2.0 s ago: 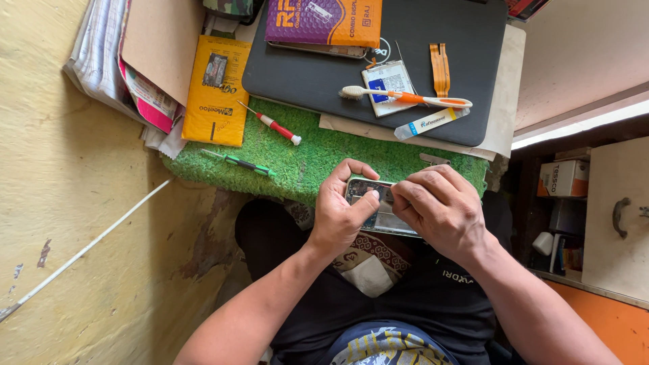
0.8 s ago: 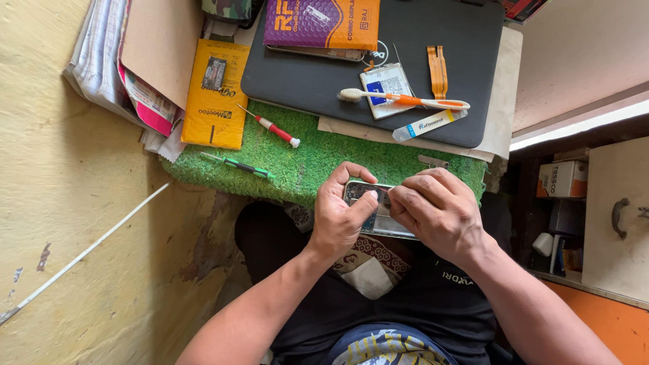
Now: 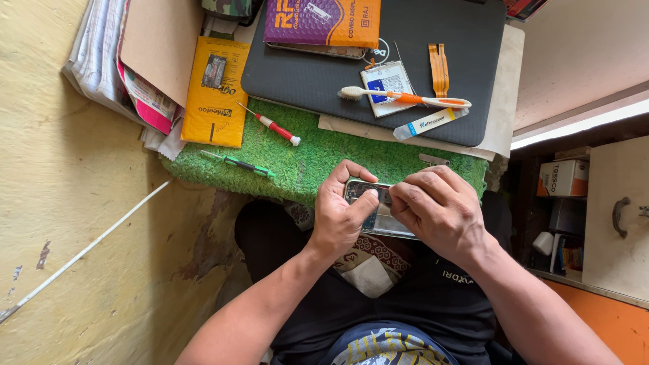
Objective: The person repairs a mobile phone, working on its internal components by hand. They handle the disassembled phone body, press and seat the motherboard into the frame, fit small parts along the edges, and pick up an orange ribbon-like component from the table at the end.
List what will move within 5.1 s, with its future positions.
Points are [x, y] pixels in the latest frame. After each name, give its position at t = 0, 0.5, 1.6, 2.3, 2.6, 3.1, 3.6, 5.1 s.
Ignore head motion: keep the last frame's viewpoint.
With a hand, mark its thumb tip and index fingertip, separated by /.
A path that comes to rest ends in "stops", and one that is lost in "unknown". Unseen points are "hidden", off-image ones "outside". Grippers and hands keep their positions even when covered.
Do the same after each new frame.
disassembled phone body: [393, 209] [396, 209] [396, 208] [395, 203] [394, 197] [389, 195] [394, 197] [398, 197]
right hand: [393, 195]/[396, 188] [388, 194]/[393, 184] [401, 196]/[405, 183] [403, 194]/[413, 177] [411, 193]/[429, 182] [403, 189]/[411, 183] [402, 198]/[411, 189] [388, 195]/[395, 182]

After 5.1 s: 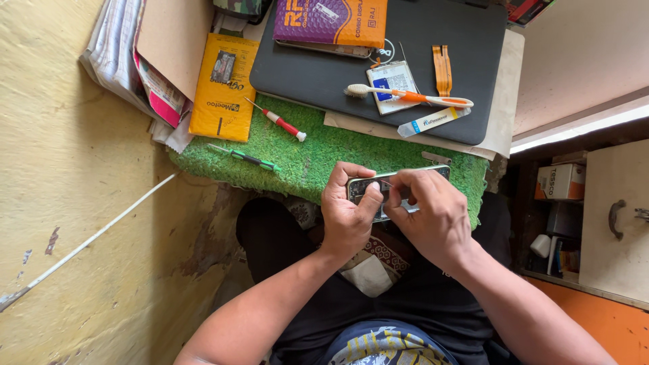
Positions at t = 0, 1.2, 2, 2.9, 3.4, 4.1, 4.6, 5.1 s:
right hand: [390, 193]/[398, 180] [383, 191]/[387, 177] [383, 193]/[385, 176] [386, 184]/[390, 175] [388, 184]/[390, 176] [390, 188]/[390, 178] [393, 181]/[396, 178] [389, 183]/[395, 181]

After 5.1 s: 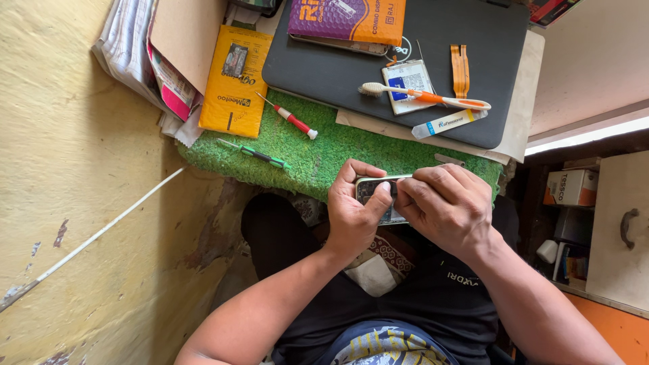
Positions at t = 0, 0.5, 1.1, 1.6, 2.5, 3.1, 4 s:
disassembled phone body: [406, 200] [405, 200] [406, 197] [407, 198] [408, 204] [403, 212] [401, 213]
left hand: [389, 186]/[380, 177] [389, 181]/[381, 177] [390, 180]/[379, 174] [374, 172]/[379, 170] [384, 184]/[397, 175] [383, 196]/[399, 184] [381, 197]/[397, 185]
right hand: [400, 184]/[405, 182] [399, 186]/[403, 184] [427, 182]/[431, 174] [432, 181]/[436, 174] [425, 187]/[430, 179] [417, 196]/[423, 187] [415, 211]/[425, 197]

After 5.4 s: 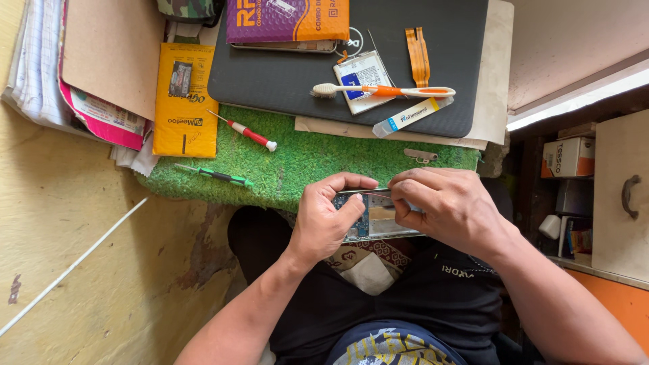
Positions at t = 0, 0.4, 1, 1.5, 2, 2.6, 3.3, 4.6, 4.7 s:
disassembled phone body: [383, 215] [383, 216] [381, 215] [382, 215] [386, 214] [384, 200] [388, 219] [386, 226] [387, 226]
left hand: [361, 198]/[374, 186] [361, 200]/[373, 189] [359, 198]/[371, 185] [367, 191]/[371, 182] [369, 192]/[367, 179] [361, 183]/[350, 171] [379, 193]/[383, 194] [366, 184]/[375, 193] [367, 185]/[377, 193]

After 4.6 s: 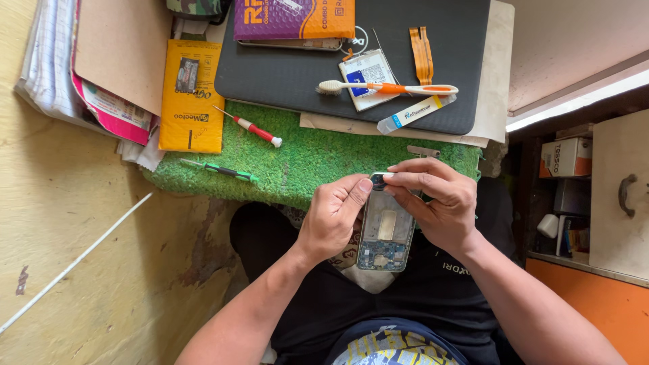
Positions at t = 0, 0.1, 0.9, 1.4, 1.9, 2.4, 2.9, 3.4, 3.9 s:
left hand: [369, 182]/[377, 190] [370, 182]/[379, 191] [374, 183]/[383, 188] [377, 194]/[380, 199] stops
right hand: [389, 190]/[389, 176] [390, 188]/[390, 178] [390, 190]/[392, 180] [388, 195]/[390, 186] stops

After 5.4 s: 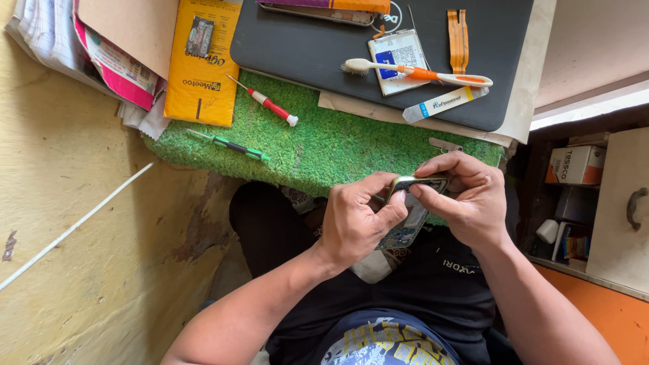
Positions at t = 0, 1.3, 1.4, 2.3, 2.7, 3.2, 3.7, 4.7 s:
disassembled phone body: [408, 213] [406, 214] [407, 214] [394, 183] [398, 183] [400, 184] [399, 182] [411, 200]
thin white antenna cable: [417, 34] [417, 34] [417, 34] [417, 34] [417, 34] [400, 12] [401, 67] [405, 173]
left hand: [406, 196]/[409, 186] [401, 193]/[404, 186] [401, 197]/[407, 181] [371, 166]/[373, 154] [384, 169]/[380, 157] [386, 167]/[384, 156] [378, 157]/[382, 154] [379, 163]/[394, 171]
right hand: [416, 190]/[422, 173] [414, 184]/[421, 169] [423, 178]/[430, 159] [458, 160]/[460, 135] [421, 17]/[432, 14] [381, 23]/[419, 0] outside [429, 180]/[442, 169]

